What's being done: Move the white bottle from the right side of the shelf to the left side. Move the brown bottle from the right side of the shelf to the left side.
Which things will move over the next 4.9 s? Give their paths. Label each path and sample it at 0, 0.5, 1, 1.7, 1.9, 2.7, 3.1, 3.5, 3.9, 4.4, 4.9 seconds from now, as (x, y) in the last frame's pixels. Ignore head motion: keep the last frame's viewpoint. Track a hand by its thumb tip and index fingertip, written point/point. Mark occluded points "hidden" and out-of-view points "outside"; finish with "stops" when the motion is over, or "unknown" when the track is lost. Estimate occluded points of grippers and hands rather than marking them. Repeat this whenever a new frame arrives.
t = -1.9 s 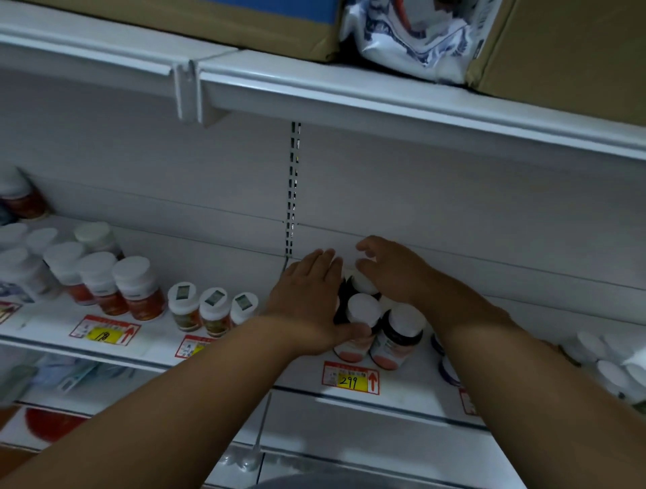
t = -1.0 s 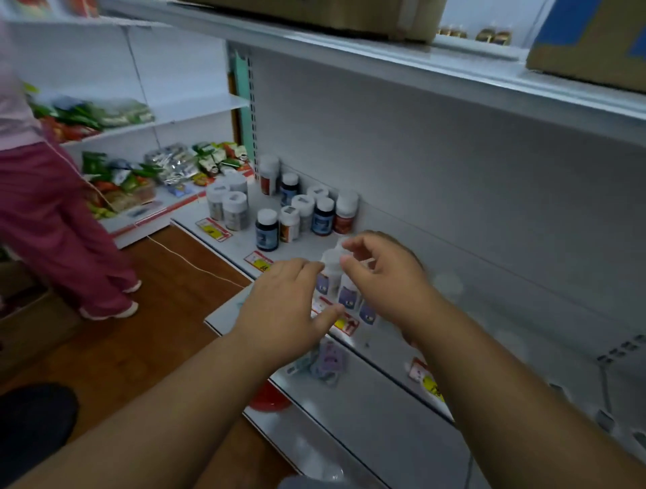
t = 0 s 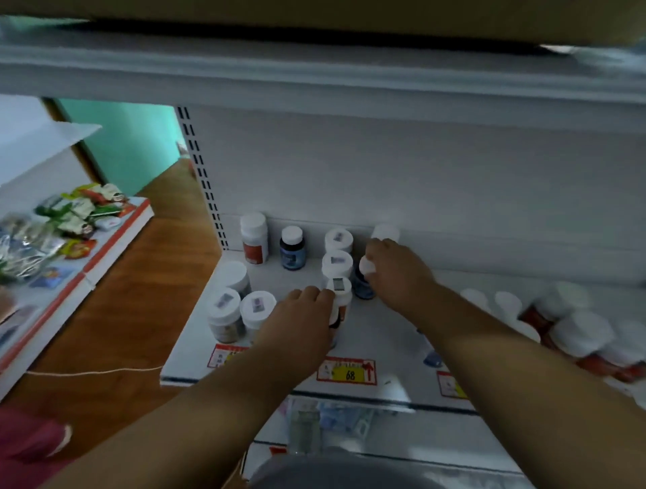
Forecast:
dark bottle with blue label and white cap: (364, 279) (357, 327) stops
small white bottle with orange label: (340, 295) (340, 295) (340, 292) (371, 276) (416, 288) outside outside outside outside hidden hidden
left hand: (335, 328)/(331, 293) (340, 323)/(331, 296) (336, 321)/(325, 286) (366, 296)/(370, 269) (418, 322)/(404, 291) outside outside outside outside outside (504, 400)/(494, 382)
right hand: (374, 272)/(373, 258) (359, 329)/(354, 307) (332, 284)/(346, 273) (395, 228)/(400, 241) (432, 261)/(434, 261) outside outside outside outside outside (507, 357)/(494, 343)

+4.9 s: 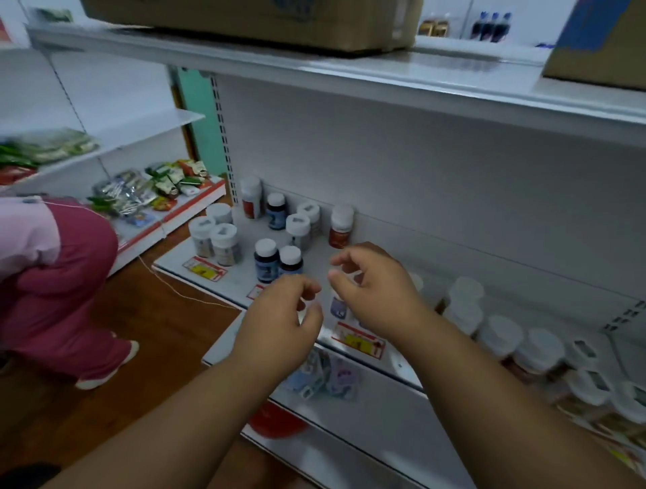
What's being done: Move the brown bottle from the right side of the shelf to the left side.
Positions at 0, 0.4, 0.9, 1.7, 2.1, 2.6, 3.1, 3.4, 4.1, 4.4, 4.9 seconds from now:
white bottle with red label: (341, 227) (338, 227) (330, 222) (538, 278) (501, 297) (487, 299) (486, 300) (488, 298) hidden hidden hidden
left hand: (320, 300)/(320, 289) (292, 265)/(295, 256) (280, 244)/(284, 226) (468, 313)/(468, 263) (514, 355)/(491, 277) (520, 349)/(490, 294) (520, 350)/(484, 291) (528, 347)/(488, 290) (370, 244)/(364, 242) (276, 225)/(279, 220) (260, 235)/(266, 222)
right hand: (329, 271)/(329, 263) (330, 215)/(343, 195) (331, 204)/(339, 199) (552, 251)/(568, 237) (496, 294)/(505, 283) (488, 294)/(490, 288) (484, 295)/(489, 285) (488, 291)/(486, 286) (396, 236)/(394, 231) (296, 219)/(301, 207) (289, 230)/(305, 219)

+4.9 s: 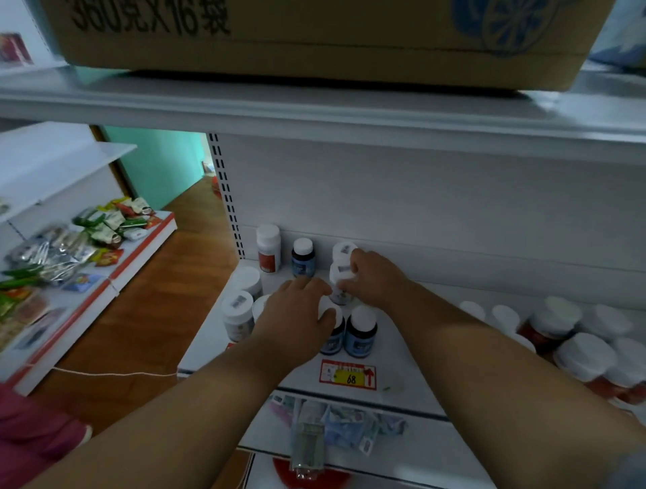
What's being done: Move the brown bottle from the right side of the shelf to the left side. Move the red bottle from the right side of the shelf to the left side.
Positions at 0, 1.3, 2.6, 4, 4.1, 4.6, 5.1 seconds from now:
white bottle with barcode on cap: (341, 282) outside hidden outside outside outside hidden
left hand: (333, 306)/(330, 286) outside unknown
right hand: (341, 282)/(352, 264) outside unknown

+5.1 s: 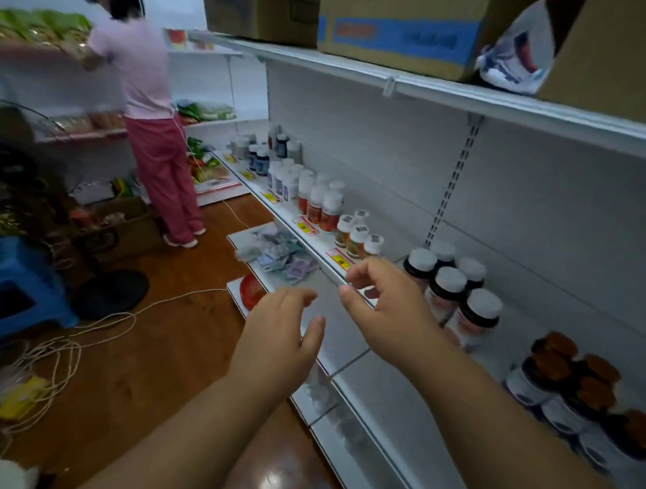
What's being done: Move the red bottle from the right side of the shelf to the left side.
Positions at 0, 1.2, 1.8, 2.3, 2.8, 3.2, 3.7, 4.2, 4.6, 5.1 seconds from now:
white bottle with barcode on cap: (272, 135) (272, 135) (280, 141) (244, 116) (256, 140) stops
dark bottle with blue label and white cap: (283, 145) (283, 145) (283, 145) (283, 145) (283, 145) (281, 145) (282, 145) (275, 162) (263, 166) (264, 164)
left hand: (325, 314)/(318, 291) (236, 137)/(237, 134) (245, 122)/(250, 119) (232, 117)/(241, 110) (237, 140)/(252, 128) (236, 137)/(252, 127) (238, 130)/(250, 122) (254, 157)/(269, 148) (255, 160)/(264, 153) (250, 134)/(260, 131)
right hand: (343, 288)/(347, 284) (265, 126)/(273, 122) (280, 134)/(284, 133) (246, 109)/(249, 108) (250, 134)/(256, 135) (273, 130)/(279, 129) (274, 129)/(283, 127) (268, 148)/(274, 148) (260, 157)/(261, 153) (267, 131)/(276, 131)

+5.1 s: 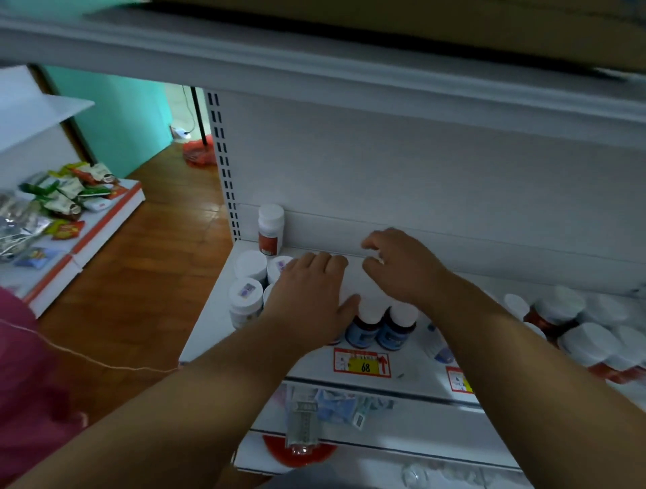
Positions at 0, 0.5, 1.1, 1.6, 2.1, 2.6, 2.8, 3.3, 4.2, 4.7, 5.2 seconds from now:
white bottle with red label: (271, 230) (267, 232) (309, 239) (474, 267) (572, 284) outside outside outside outside stops
left hand: (356, 293)/(341, 264) (255, 271)/(244, 243) (319, 274)/(302, 233) (475, 297)/(463, 260) (521, 338)/(489, 273) (596, 326)/(575, 272) (628, 330)/(604, 276) outside/(603, 281) (619, 306)/(573, 277) (589, 300)/(561, 279) (606, 370)/(600, 276)
right hand: (363, 257)/(362, 241) (263, 221)/(268, 206) (327, 218)/(328, 203) (494, 250)/(500, 229) (569, 272)/(570, 239) (644, 268)/outside outside outside outside/(643, 294) (634, 304)/(625, 299) (632, 348)/(594, 275)

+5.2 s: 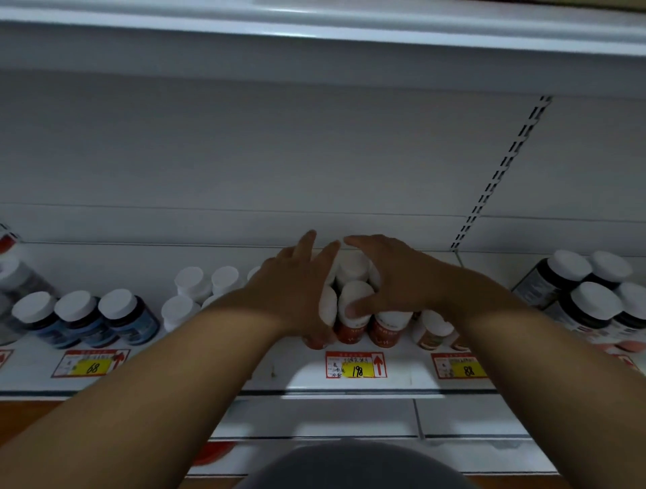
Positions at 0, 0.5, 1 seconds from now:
left hand: (335, 338)/(338, 236) (327, 334)/(330, 246) (365, 331)/(348, 238)
right hand: (345, 311)/(344, 235) (351, 335)/(333, 250) (383, 340)/(351, 244)

